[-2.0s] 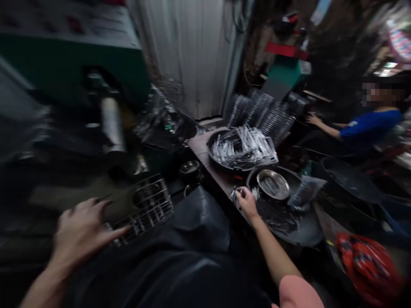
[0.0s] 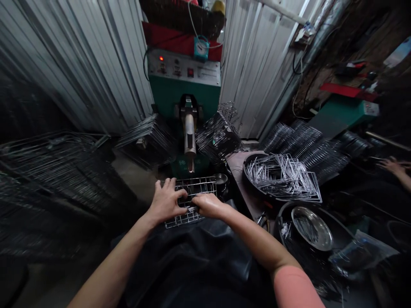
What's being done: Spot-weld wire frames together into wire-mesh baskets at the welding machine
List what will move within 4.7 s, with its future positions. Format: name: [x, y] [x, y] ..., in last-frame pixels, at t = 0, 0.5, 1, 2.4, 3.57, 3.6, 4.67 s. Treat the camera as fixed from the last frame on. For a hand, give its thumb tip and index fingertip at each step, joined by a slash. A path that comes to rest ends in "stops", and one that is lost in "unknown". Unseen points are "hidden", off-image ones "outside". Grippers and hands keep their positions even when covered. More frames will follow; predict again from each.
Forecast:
wire-mesh basket: [191, 201] [192, 194] [191, 194] [188, 181] [190, 190] [190, 190] [188, 201]
left hand: [184, 208]/[184, 197] [185, 200]/[185, 191] [184, 198]/[184, 189] [185, 173]/[182, 166] [187, 184]/[185, 171] [187, 179]/[184, 169] [180, 191]/[179, 195]
right hand: [197, 208]/[193, 207] [197, 200]/[192, 199] [196, 198]/[191, 198] [198, 172]/[197, 171] [214, 175]/[213, 174] [212, 172]/[210, 171] [203, 170]/[206, 170]

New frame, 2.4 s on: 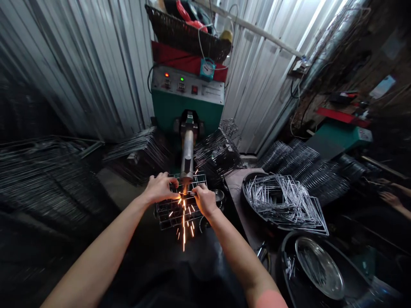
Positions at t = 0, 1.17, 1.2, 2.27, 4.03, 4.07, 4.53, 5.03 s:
wire-mesh basket: [181, 204] [182, 218] [181, 218] [178, 230] hidden hidden hidden [185, 200]
large wire frame: hidden hidden hidden hidden outside outside outside [10, 147]
left hand: [179, 195]/[176, 186] [179, 210]/[179, 193] [179, 204]/[178, 190] [169, 219]/[168, 224] [5, 157]/[3, 150] [7, 157]/[4, 150] [1, 151]/[3, 149] [48, 178]/[40, 176]
right hand: [194, 193]/[192, 192] [211, 200]/[210, 198] [208, 196]/[207, 194] [199, 191]/[202, 191] unknown

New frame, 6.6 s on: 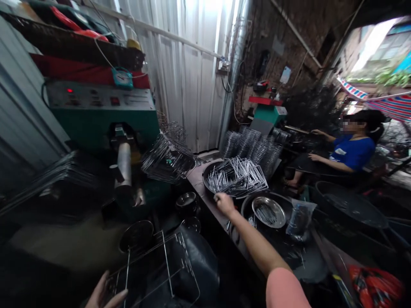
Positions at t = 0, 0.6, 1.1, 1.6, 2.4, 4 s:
wire-mesh basket: hidden hidden [146, 282] [135, 287] [142, 286] [144, 288]
rectangular wire frame: hidden [244, 169] [207, 207] [152, 284] [148, 291] [148, 295]
right hand: [218, 201]/[216, 200] [240, 172]/[241, 172] [236, 204]/[238, 207] [189, 264]/[196, 269] [181, 251]/[178, 240] [186, 258]/[182, 248]

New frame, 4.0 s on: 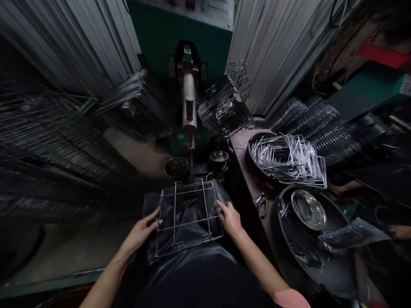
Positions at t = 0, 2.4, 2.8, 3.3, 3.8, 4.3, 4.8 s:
rectangular wire frame: hidden [176, 194] [189, 223] [184, 215] [185, 216] [181, 218] hidden
left hand: [164, 219]/[162, 208] [111, 200]/[109, 193] [144, 205]/[146, 200] [159, 205]/[161, 201] [164, 208]/[160, 198] [150, 210]/[143, 198] unknown
right hand: [219, 210]/[217, 200] [262, 165]/[258, 152] [241, 181]/[236, 168] [214, 190]/[213, 183] [214, 198]/[211, 188] [218, 200]/[216, 192] [214, 196]/[213, 179]

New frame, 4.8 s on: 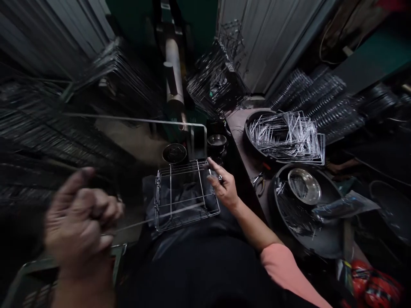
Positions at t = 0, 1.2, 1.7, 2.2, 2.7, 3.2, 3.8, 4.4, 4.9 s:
wire-mesh basket: [185, 195] [185, 195] [187, 195] [192, 207] [141, 172] [162, 167] [160, 159] [157, 162] [160, 157]
right hand: [207, 175]/[206, 158] [210, 181]/[213, 169] [221, 170]/[221, 166] [234, 176]/[233, 175] [227, 179]/[225, 173] [192, 166]/[187, 165] [188, 163]/[182, 159] [184, 162]/[181, 160] [185, 154]/[182, 152]

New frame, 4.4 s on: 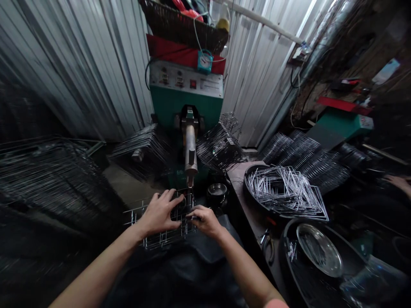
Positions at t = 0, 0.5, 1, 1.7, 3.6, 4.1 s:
wire-mesh basket: [162, 222] [166, 217] [170, 211] [172, 205] [187, 230] hidden
left hand: [177, 220]/[183, 196] [179, 211]/[184, 190] [181, 201]/[184, 181] [183, 193]/[183, 176] [164, 245]/[167, 216] unknown
right hand: [187, 220]/[185, 218] [189, 212]/[187, 210] [190, 199]/[187, 198] [211, 204]/[212, 200] [251, 251]/[247, 248] [294, 255]/[295, 256]

